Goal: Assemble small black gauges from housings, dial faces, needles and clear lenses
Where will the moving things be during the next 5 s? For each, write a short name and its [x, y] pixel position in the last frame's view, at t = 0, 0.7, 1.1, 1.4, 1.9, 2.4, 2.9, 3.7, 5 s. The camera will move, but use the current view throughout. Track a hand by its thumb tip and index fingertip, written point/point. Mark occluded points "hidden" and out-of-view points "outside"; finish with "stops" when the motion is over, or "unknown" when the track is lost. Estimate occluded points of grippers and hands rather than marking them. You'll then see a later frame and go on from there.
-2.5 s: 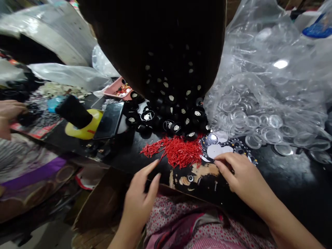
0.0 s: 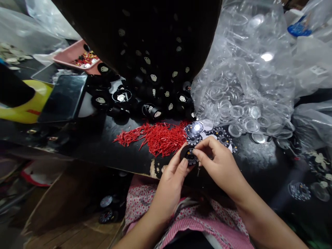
black round gauge housing: [188, 155] [178, 175] [159, 165] [168, 157] [183, 154] [186, 156] [187, 160] [193, 157] [186, 169]
black printed dial face: [192, 156] [178, 175] [159, 164] [169, 157] [184, 154] [186, 160] [189, 159] [194, 158] hidden
small red gauge needle: hidden hidden hidden [184, 161] [186, 159] hidden hidden [193, 159] hidden
left hand: [186, 158]/[186, 145] [178, 176]/[179, 164] [161, 165]/[163, 158] [170, 158]/[176, 154] [183, 155]/[181, 147] [188, 160]/[186, 155] [189, 165]/[187, 154] [189, 159]/[185, 150] [186, 177]/[188, 160]
right hand: [194, 150]/[196, 152] [192, 169]/[185, 164] [182, 155]/[184, 157] [186, 159]/[187, 160] [191, 159]/[191, 164] [193, 161]/[195, 169] [192, 164]/[201, 174] [214, 145]/[213, 146] [191, 152]/[192, 165]

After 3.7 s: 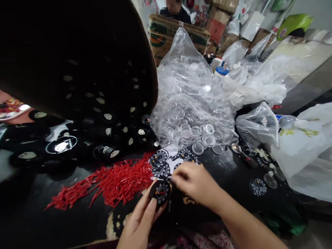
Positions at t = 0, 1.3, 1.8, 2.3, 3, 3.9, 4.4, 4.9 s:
black round gauge housing: [160, 192] [148, 211] hidden hidden hidden hidden hidden hidden
black round gauge housing: hidden hidden hidden [96, 188] [144, 198] [154, 195] [154, 201] [102, 216]
black printed dial face: hidden hidden hidden hidden [169, 194] [159, 196] [156, 201] [105, 215]
left hand: [154, 197]/[152, 185] [151, 221]/[153, 198] [99, 178]/[99, 165] [94, 189]/[87, 184] [129, 200]/[140, 184] [153, 201]/[155, 184] [156, 207]/[157, 188] [108, 219]/[105, 202]
right hand: [178, 171]/[177, 173] [149, 191]/[155, 204] [156, 188]/[156, 196] [155, 198]/[157, 204] [172, 186]/[162, 183] [160, 188]/[162, 185] [163, 196]/[157, 191] [156, 191]/[150, 191]

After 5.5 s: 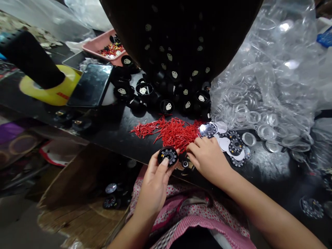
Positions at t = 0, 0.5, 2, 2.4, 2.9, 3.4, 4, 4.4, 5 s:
black round gauge housing: [168, 157] [178, 160] [156, 151] [179, 142] [185, 155] [191, 150] [202, 156] [201, 157] [201, 154]
black printed dial face: [168, 157] [178, 160] [156, 151] [179, 142] [186, 155] [192, 149] [204, 157] stops
small red gauge needle: hidden hidden [256, 170] [230, 164] [196, 155] [201, 159] [206, 159] hidden hidden
left hand: [167, 156]/[167, 150] [176, 158]/[176, 151] [157, 151]/[156, 145] [177, 143]/[177, 137] [183, 156]/[183, 148] [204, 159]/[199, 146] [205, 160]/[203, 152] [202, 164]/[204, 154] [204, 159]/[204, 147]
right hand: [189, 152]/[190, 151] [190, 156]/[191, 156] [261, 173]/[264, 178] [214, 154]/[210, 157] [199, 154]/[202, 158] [204, 159]/[205, 161] [209, 160]/[210, 166] [208, 163]/[211, 171] [211, 157]/[207, 159]

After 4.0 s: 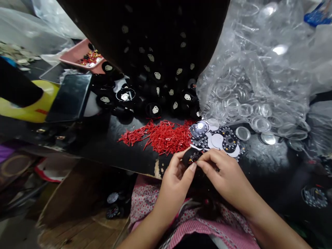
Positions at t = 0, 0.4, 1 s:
right hand: [199, 161]/[200, 168] [198, 164]/[201, 174] [200, 158]/[197, 161]

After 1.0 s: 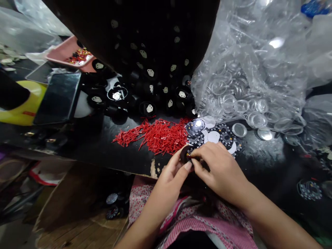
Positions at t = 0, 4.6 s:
right hand: [197, 157]/[193, 160] [285, 174]/[277, 164]

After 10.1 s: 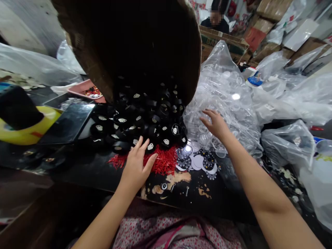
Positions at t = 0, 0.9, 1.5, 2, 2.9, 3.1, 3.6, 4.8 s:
black round gauge housing: hidden [122, 149] [122, 150] [174, 182] [168, 171] [176, 173] [178, 176] [168, 177]
black printed dial face: hidden hidden hidden [189, 164] [188, 167] [179, 174] [182, 178] [169, 178]
left hand: [155, 153]/[149, 139] [184, 172]/[188, 160] [132, 157]/[120, 146] [175, 181]/[175, 175] [162, 167]/[171, 163] [171, 173]/[175, 165] [177, 180]/[178, 169] [166, 176]/[169, 169]

